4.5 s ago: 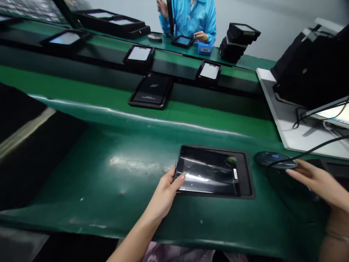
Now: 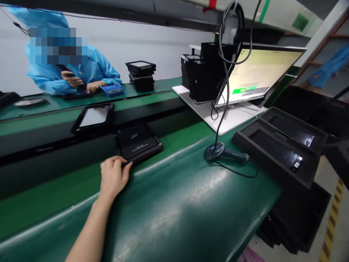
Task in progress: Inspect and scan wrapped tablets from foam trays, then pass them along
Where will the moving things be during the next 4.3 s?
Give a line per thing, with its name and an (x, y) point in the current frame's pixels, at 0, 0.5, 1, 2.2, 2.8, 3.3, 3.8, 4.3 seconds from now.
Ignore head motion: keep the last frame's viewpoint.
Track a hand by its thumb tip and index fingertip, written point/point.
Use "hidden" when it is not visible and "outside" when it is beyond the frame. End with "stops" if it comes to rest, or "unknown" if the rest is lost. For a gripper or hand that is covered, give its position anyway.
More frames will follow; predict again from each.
plastic-wrapped black tablet: (136, 141) (145, 211) (176, 214) (152, 228) (155, 227) (161, 222) stops
small black foam tray: (137, 144) (146, 213) (178, 215) (189, 218) stops
large black foam tray: hidden (277, 136) (236, 144) hidden hidden hidden hidden hidden
left hand: (130, 164)/(127, 164) (163, 261)/outside (234, 248)/(224, 215) outside/(119, 247) (126, 236)/(125, 227) (126, 234)/(130, 220) (128, 232)/(128, 219) (114, 241)/(119, 228)

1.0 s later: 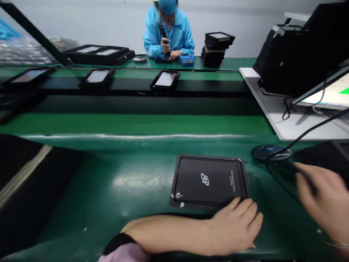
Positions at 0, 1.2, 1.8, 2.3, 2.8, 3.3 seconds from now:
plastic-wrapped black tablet: (209, 180) (202, 177) (195, 178) (198, 178) stops
small black foam tray: (209, 183) (218, 191) stops
left hand: (258, 245)/(258, 213) (167, 183)/(170, 174) (176, 170)/(174, 165) (176, 169)/(178, 162) (177, 169)/(177, 161) (169, 168)/(170, 163)
right hand: (280, 177)/(274, 167) (220, 185)/(213, 184) (189, 170)/(186, 169) (183, 162)/(182, 161) stops

